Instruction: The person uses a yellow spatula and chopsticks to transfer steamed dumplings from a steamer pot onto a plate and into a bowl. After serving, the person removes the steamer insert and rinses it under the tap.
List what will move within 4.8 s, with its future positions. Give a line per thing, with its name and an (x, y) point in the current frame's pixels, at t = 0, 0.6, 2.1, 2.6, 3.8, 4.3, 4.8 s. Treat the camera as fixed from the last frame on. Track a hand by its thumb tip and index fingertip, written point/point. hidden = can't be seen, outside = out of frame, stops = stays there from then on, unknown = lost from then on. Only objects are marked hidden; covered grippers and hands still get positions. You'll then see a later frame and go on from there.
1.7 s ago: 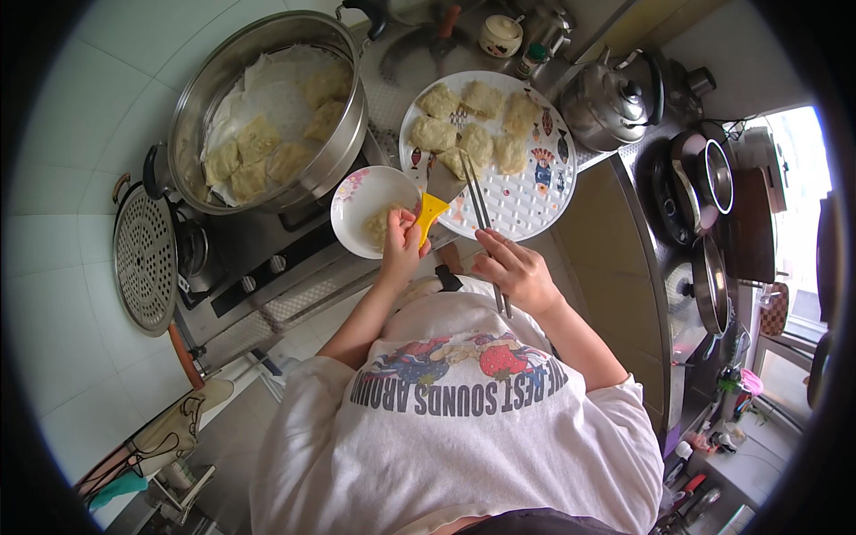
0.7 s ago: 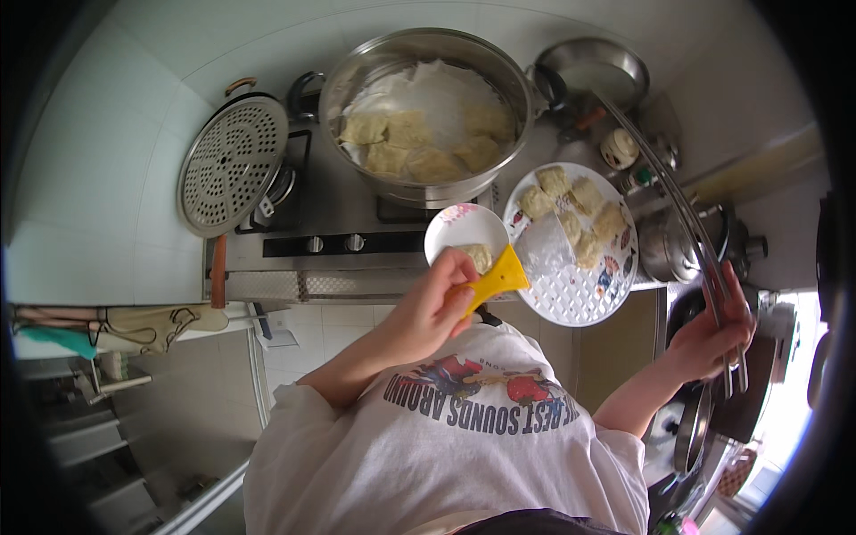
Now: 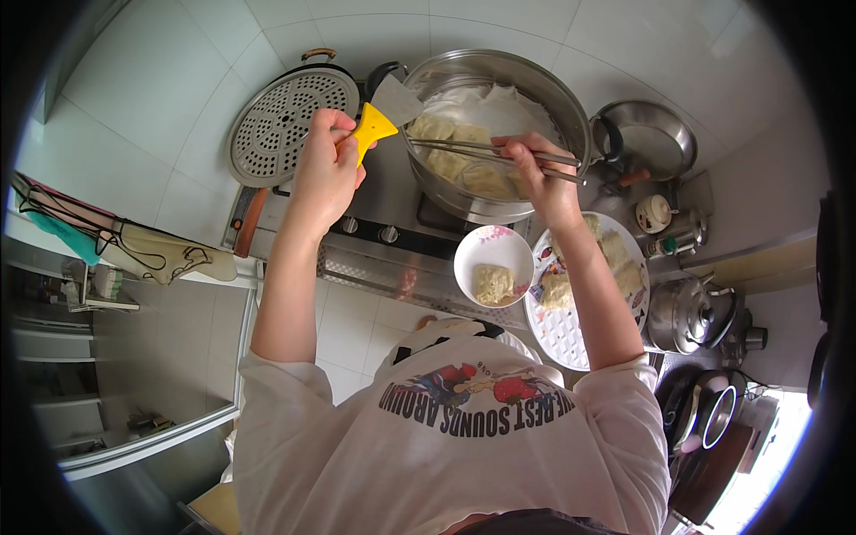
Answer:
yellow-handled spatula: (376, 123) (393, 122) (444, 129) (444, 131) (477, 137) (499, 127) (615, 238)
long metal chopsticks: (492, 152) (502, 151) (523, 125) (581, 151) (621, 173) (657, 187) (715, 352)
steamed dumpling: (468, 139) (468, 139) (468, 139) (474, 137) (508, 138) (543, 129) (649, 245)
left hand: (352, 138)/(352, 127) (370, 138)/(369, 126) (431, 128)/(431, 118) (429, 129)/(431, 125) (457, 136)/(458, 126) (477, 131)/(478, 121) (592, 236)/(590, 227)
right hand: (511, 147)/(505, 147) (525, 145)/(517, 144) (516, 108)/(531, 120) (601, 128)/(588, 135) (650, 150)/(636, 153) (686, 176)/(670, 175) (729, 346)/(721, 341)

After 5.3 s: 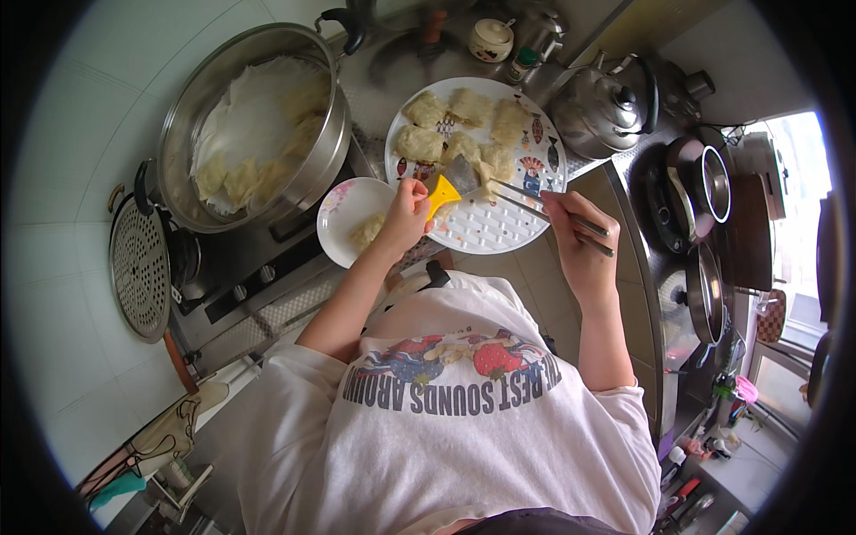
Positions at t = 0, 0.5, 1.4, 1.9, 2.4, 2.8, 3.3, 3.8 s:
yellow-handled spatula: (444, 190) (386, 226) (153, 248) (169, 221) (163, 225) (183, 224) (193, 223) (192, 227)
long metal chopsticks: (550, 210) (658, 139) (218, 156) (225, 123) (249, 75) (308, 83) (297, 93) (310, 84)
steamed dumpling: (483, 181) (446, 203) stops
left hand: (429, 202)/(424, 192) (361, 262)/(356, 249) (146, 269)/(143, 261) (151, 231)/(154, 223) (148, 238)/(150, 228) (170, 232)/(169, 224) (187, 234)/(182, 223) (185, 234)/(178, 224)
right hand: (550, 205)/(552, 202) (739, 185)/(704, 152) (211, 128)/(223, 133) (217, 94)/(226, 102) (273, 1)/(272, 31) (332, 7)/(330, 37) (336, 15)/(330, 46) (353, 4)/(342, 41)

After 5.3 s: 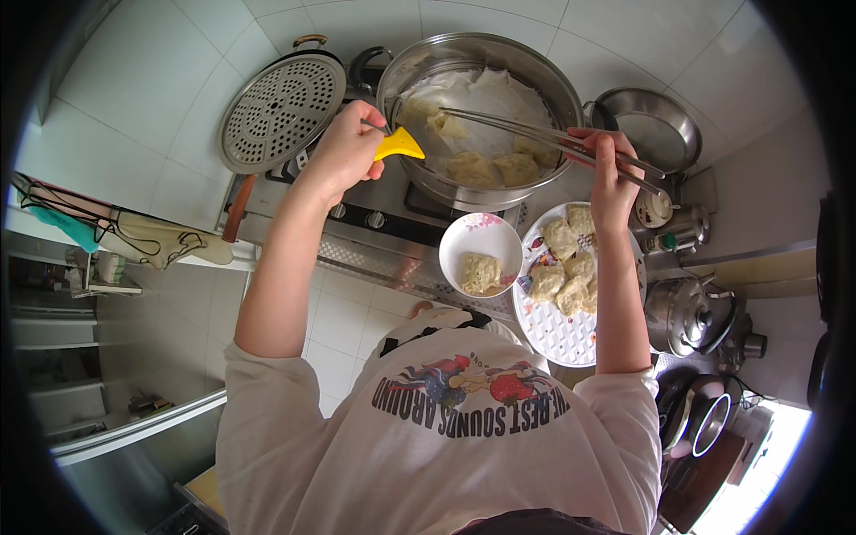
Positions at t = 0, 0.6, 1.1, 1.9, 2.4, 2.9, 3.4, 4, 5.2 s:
yellow-handled spatula: (404, 143) (412, 141) (417, 141) (433, 138) (612, 258) (610, 271) (579, 267) (549, 211) (475, 115)
long metal chopsticks: (555, 138) (559, 131) (549, 147) (585, 216) (673, 381) (636, 354) (633, 347) (714, 273) (595, 135)
steamed dumpling: (445, 126) (448, 122) (443, 127) (470, 115) (641, 251) (634, 275) (602, 280) stops
left hand: (376, 136)/(380, 126) (389, 140)/(391, 129) (393, 136)/(396, 129) (401, 149)/(405, 134) (583, 255)/(591, 245) (595, 264)/(601, 260) (563, 265)/(570, 261) (496, 242)/(511, 200) (457, 107)/(469, 112)
right hand: (602, 134)/(585, 141) (608, 128)/(588, 129) (571, 147)/(562, 143) (586, 250)/(592, 230) (669, 422)/(669, 407) (631, 357)/(635, 355) (630, 361)/(633, 356) (751, 361)/(744, 327) (618, 106)/(609, 114)

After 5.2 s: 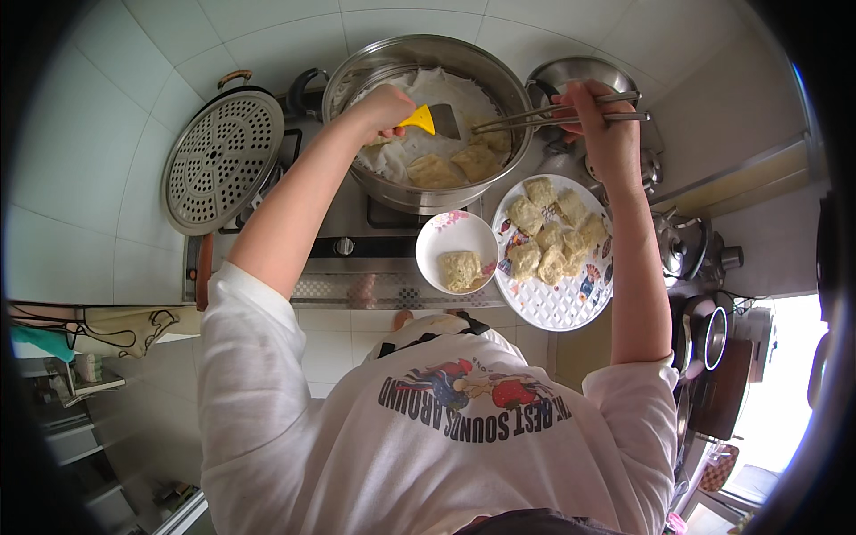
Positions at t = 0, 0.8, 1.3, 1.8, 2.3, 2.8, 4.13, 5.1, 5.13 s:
yellow-handled spatula: (423, 119) (416, 112) (420, 120) (426, 134) (440, 136) (463, 137) (470, 107) (608, 254) (606, 255)
long metal chopsticks: (555, 115) (589, 117) (575, 104) (581, 93) (584, 83) (587, 83) (584, 130) (657, 301) (654, 303)
steamed dumpling: (488, 132) (488, 132) (488, 132) (487, 129) (493, 123) (489, 120) (500, 100) (634, 258) (631, 259)
left hand: (404, 115)/(415, 117) (396, 110)/(405, 105) (400, 119)/(407, 114) (408, 133)/(414, 128) (426, 137)/(428, 130) (453, 138)/(454, 131) (457, 117)/(472, 111) (599, 258)/(602, 247) (598, 261)/(601, 250)
right hand: (573, 85)/(564, 93) (602, 87)/(591, 93) (589, 77)/(579, 79) (601, 61)/(590, 70) (610, 53)/(597, 57) (615, 55)/(602, 60) (567, 127)/(564, 117) (652, 291)/(657, 285) (650, 293)/(654, 287)

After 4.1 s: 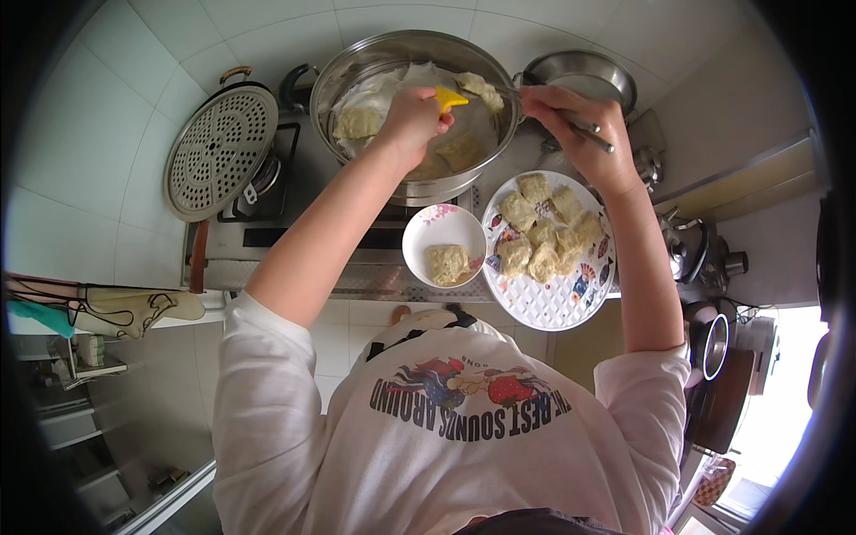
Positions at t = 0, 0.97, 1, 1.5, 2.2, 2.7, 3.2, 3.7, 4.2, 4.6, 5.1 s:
yellow-handled spatula: (451, 98) (601, 252) (600, 254) (583, 247) (540, 166) (328, 138) (369, 135) (419, 140) (429, 142) (431, 144) (444, 95)
long metal chopsticks: (555, 114) (647, 301) (645, 303) (604, 292) (709, 246) (546, 127) (525, 117) (553, 111) (568, 110) (566, 121) (682, 132)
steamed dumpling: (481, 91) (626, 257) (624, 259) (602, 254) (592, 258) stops
steamed dumpling: (461, 151) (461, 151) (461, 151) (461, 151) (461, 151) (461, 151) (461, 151) (468, 151) (472, 144) (465, 148) (501, 90)
left hand: (438, 108)/(453, 102) (591, 256)/(596, 246) (590, 259)/(595, 249) (571, 252)/(585, 239) (504, 209)/(518, 162) (300, 184)/(308, 144) (349, 153)/(357, 135) (405, 138)/(409, 135) (415, 139)/(425, 134) (415, 141)/(425, 137) (407, 107)/(428, 89)
right hand: (537, 111)/(533, 100) (643, 291)/(648, 285) (641, 293)/(645, 287) (598, 286)/(605, 283) (750, 312)/(738, 289) (578, 98)/(565, 113) (529, 91)/(524, 101) (561, 80)/(553, 86) (584, 78)/(575, 86) (577, 91)/(567, 96) (744, 141)/(710, 129)

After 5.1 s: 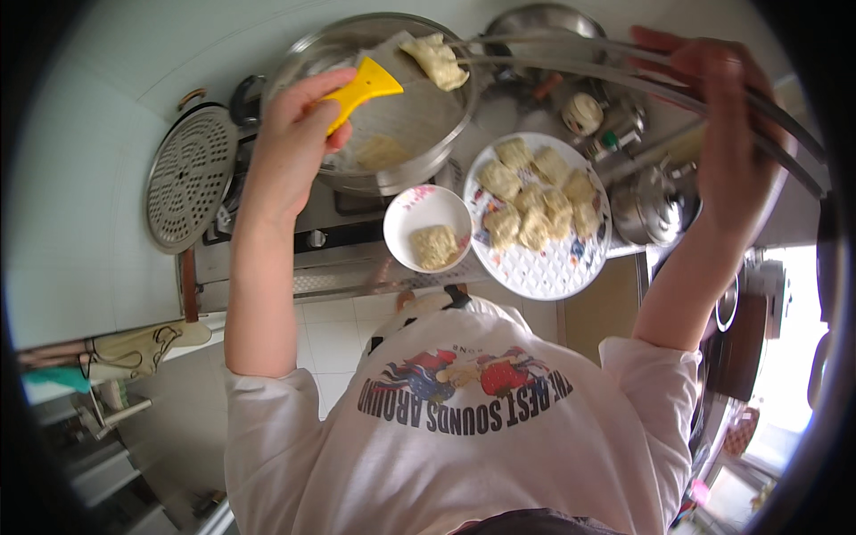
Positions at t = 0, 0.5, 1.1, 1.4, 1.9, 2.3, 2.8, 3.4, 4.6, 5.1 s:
yellow-handled spatula: (374, 80) (542, 229) (530, 232) (470, 179) (265, 160) (274, 152) (296, 157) (328, 154) (328, 149) (309, 152)
long metal chopsticks: (649, 67) (651, 258) (626, 255) (699, 171) (468, 92) (422, 101) (439, 86) (475, 73) (489, 58) (480, 69)
steamed dumpling: (436, 60) (574, 228) (552, 245) stops
left hand: (336, 104)/(357, 79) (525, 236)/(537, 227) (512, 265)/(525, 242) (435, 240)/(455, 190) (245, 204)/(249, 166) (256, 193)/(260, 161) (276, 173)/(281, 155) (308, 165)/(316, 146) (301, 171)/(318, 146) (288, 165)/(295, 141)
right hand: (729, 69)/(683, 58) (661, 248)/(656, 246) (634, 246)/(634, 248) (768, 254)/(745, 215) (510, 45)/(497, 73) (402, 83)/(405, 90) (417, 67)/(432, 74) (498, 12)/(486, 32) outside/(515, 19) (493, 13)/(490, 33)

